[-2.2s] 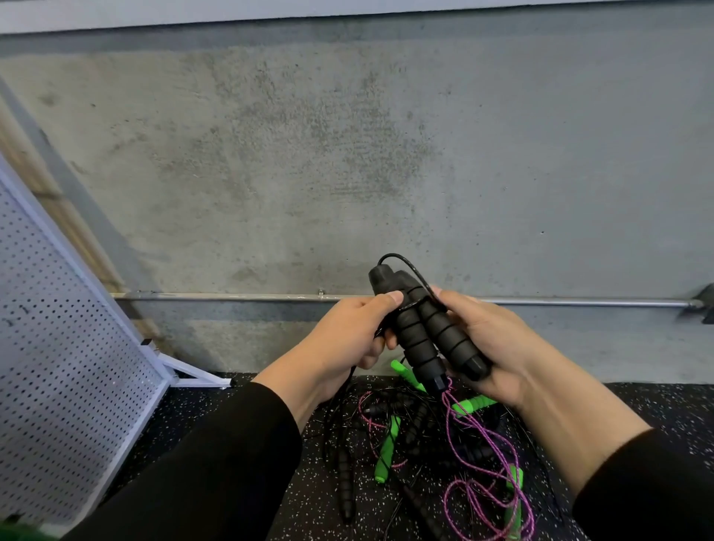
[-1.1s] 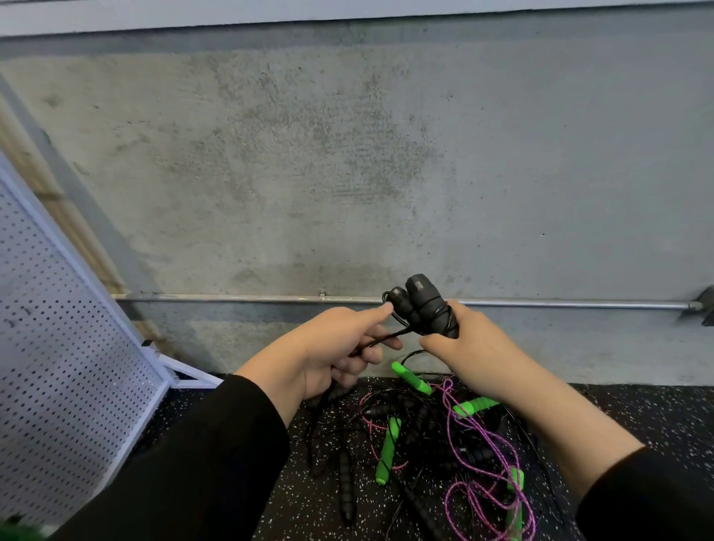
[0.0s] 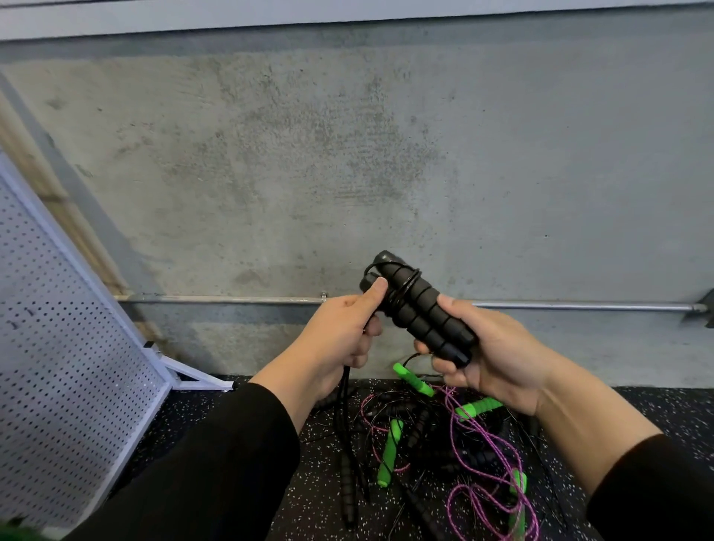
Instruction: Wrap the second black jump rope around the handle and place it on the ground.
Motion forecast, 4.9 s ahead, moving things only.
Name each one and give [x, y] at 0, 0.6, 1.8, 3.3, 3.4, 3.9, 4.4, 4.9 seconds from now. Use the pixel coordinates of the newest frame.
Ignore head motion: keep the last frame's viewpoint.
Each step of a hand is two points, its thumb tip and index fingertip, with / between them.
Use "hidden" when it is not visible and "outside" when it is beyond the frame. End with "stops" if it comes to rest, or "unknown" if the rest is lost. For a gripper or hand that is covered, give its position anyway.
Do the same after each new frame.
black jump rope with foam handles: [417, 306] [415, 298] [416, 290] [417, 295] [415, 302] [407, 306] [424, 290] [404, 303]
left hand: [385, 279]/[385, 315] [400, 283]/[419, 329] [380, 280]/[401, 338] [372, 268]/[395, 322] [382, 271]/[392, 317] [379, 280]/[375, 307] [383, 277]/[402, 317] [377, 279]/[398, 333]
right hand: [436, 298]/[409, 320] [409, 332]/[428, 299] [445, 291]/[432, 290] [428, 323]/[434, 299] [415, 339]/[425, 308] [442, 292]/[424, 311] [450, 285]/[428, 301] [416, 330]/[426, 286]

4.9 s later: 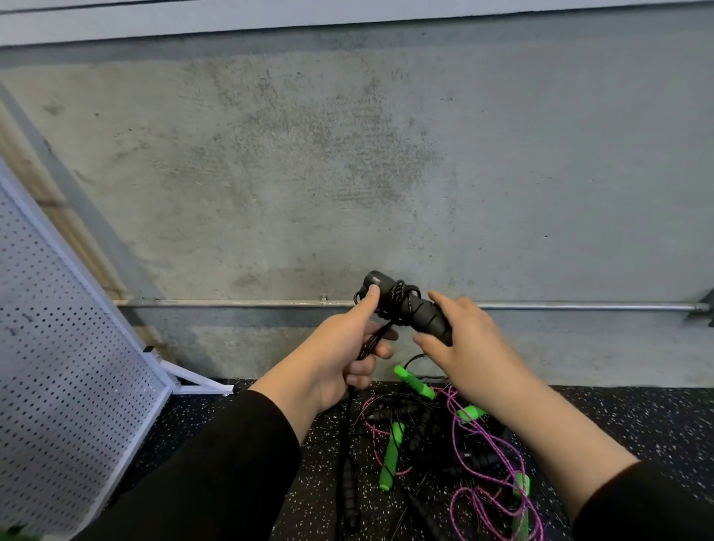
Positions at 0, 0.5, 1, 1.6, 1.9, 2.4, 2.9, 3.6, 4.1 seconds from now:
black jump rope with foam handles: [404, 306] [388, 319] [400, 310] [406, 294] [390, 312] [397, 309] [410, 295] [409, 301] [417, 290]
left hand: [376, 283]/[398, 336] [373, 282]/[386, 327] [378, 279]/[384, 317] [376, 281]/[402, 333] [376, 275]/[401, 328] [388, 285]/[389, 327] [368, 274]/[388, 331] [387, 289]/[390, 315] [388, 282]/[404, 322]
right hand: [417, 333]/[426, 288] [389, 355]/[401, 283] [434, 299]/[393, 327] [423, 312]/[411, 296] [397, 339]/[398, 290] [438, 299]/[395, 328] [444, 302]/[429, 307] [414, 319]/[420, 309] [424, 312]/[438, 279]

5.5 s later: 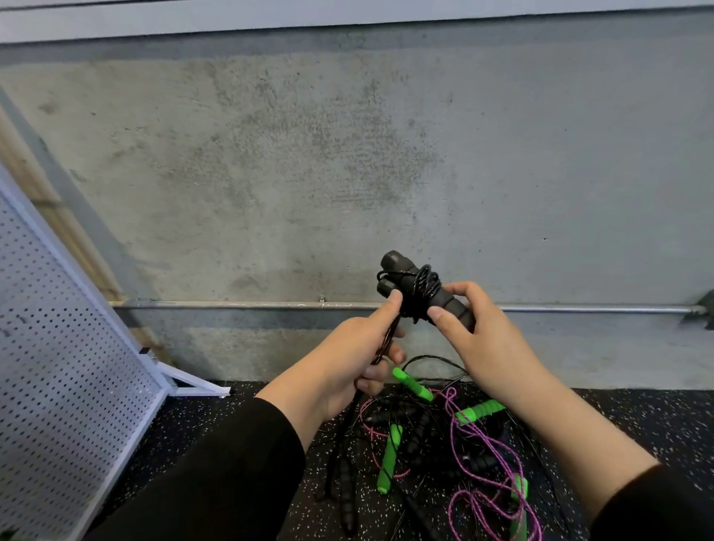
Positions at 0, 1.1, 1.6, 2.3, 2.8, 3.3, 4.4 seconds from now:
black jump rope with foam handles: [421, 291] [426, 294] [421, 289] [396, 311] [405, 298] [402, 306] [430, 338]
left hand: [398, 288]/[408, 337] [393, 288]/[406, 328] [416, 302]/[417, 339] [394, 286]/[395, 332] [389, 278]/[410, 323] [396, 286]/[400, 317] [425, 310]/[422, 345]
right hand: [429, 308]/[435, 296] [443, 301]/[431, 286] [426, 315]/[443, 271] [412, 312]/[411, 311] [421, 328]/[427, 306] [428, 309]/[420, 315] [424, 326]/[421, 321]

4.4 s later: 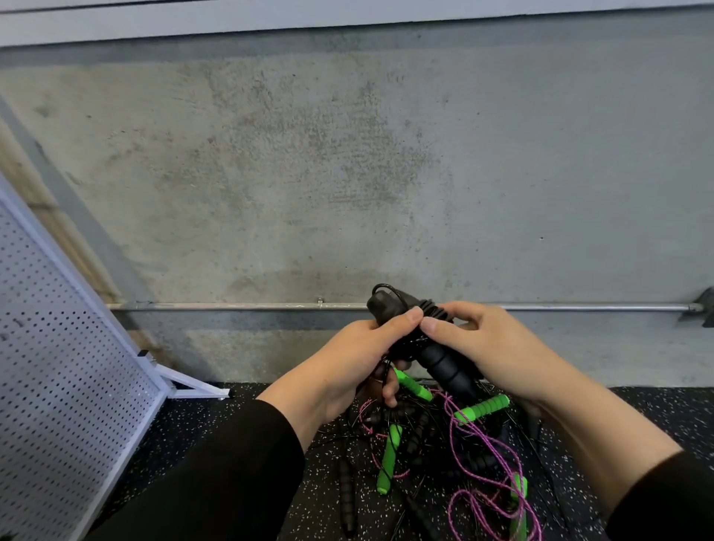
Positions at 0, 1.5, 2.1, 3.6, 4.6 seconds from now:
black jump rope with foam handles: [426, 338] [440, 302] [443, 302] [433, 317] [437, 313]
left hand: [421, 310]/[419, 345] [408, 316]/[409, 310] [424, 299]/[422, 303] [393, 287]/[399, 262] [402, 300]/[410, 283]
right hand: [420, 326]/[418, 321] [411, 327]/[446, 276] [409, 321]/[448, 283] [408, 315]/[419, 300] [404, 333]/[439, 294]

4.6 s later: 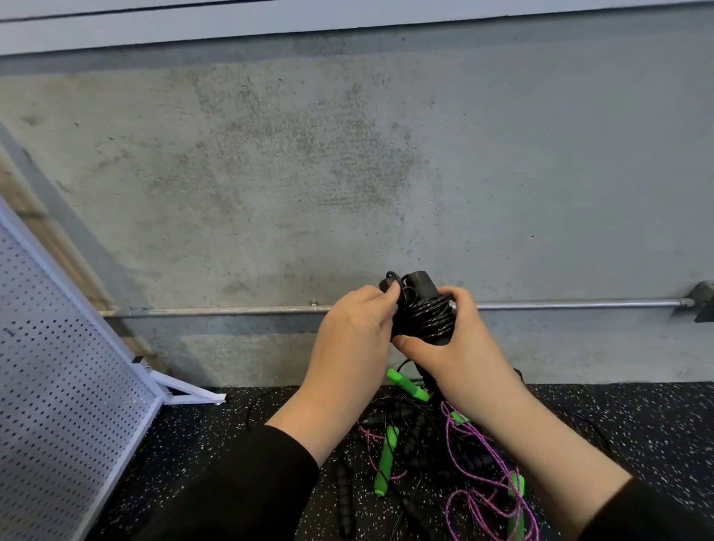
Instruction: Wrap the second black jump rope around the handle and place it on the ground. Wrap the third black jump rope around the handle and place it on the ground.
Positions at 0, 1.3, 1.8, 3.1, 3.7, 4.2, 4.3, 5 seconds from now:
black jump rope with foam handles: [424, 315] [400, 358] [381, 344] [211, 435] [239, 525] [242, 528] [243, 529] [250, 509]
left hand: [390, 302]/[398, 285] [378, 338]/[386, 335] [316, 306]/[323, 319] [201, 413]/[209, 411] [223, 516]/[235, 515] [231, 518]/[239, 521] [227, 505]/[233, 504] [347, 376]/[343, 384]
right hand: [391, 335]/[426, 296] [383, 390]/[397, 327] [367, 346]/[395, 322] [220, 440]/[238, 419] outside/[261, 516] outside/[246, 535] outside/[252, 537] [399, 430]/[406, 423]

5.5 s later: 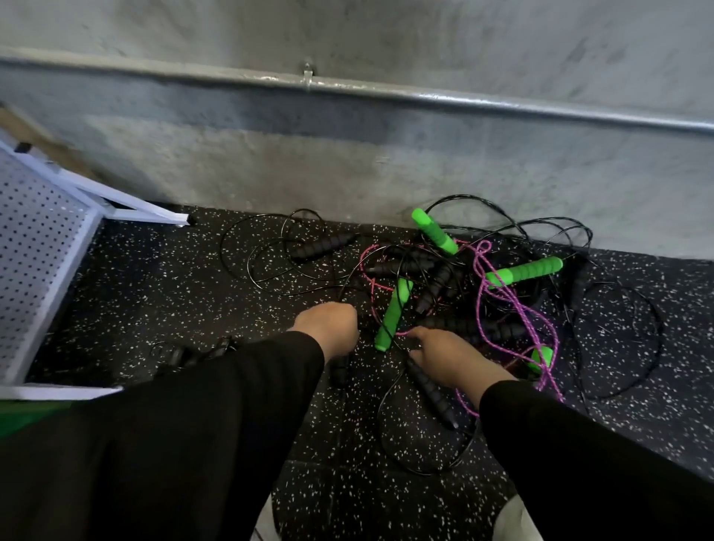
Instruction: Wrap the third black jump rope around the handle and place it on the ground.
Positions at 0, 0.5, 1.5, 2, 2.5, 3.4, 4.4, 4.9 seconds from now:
black jump rope with foam handles: [433, 396] [431, 394] outside hidden hidden hidden hidden hidden
left hand: [348, 326]/[345, 330] [342, 332]/[341, 334] [564, 145]/[489, 62] [633, 120]/[593, 136] [713, 168]/[603, 103] unknown
right hand: [414, 351]/[412, 334] [403, 370]/[412, 357] outside unknown

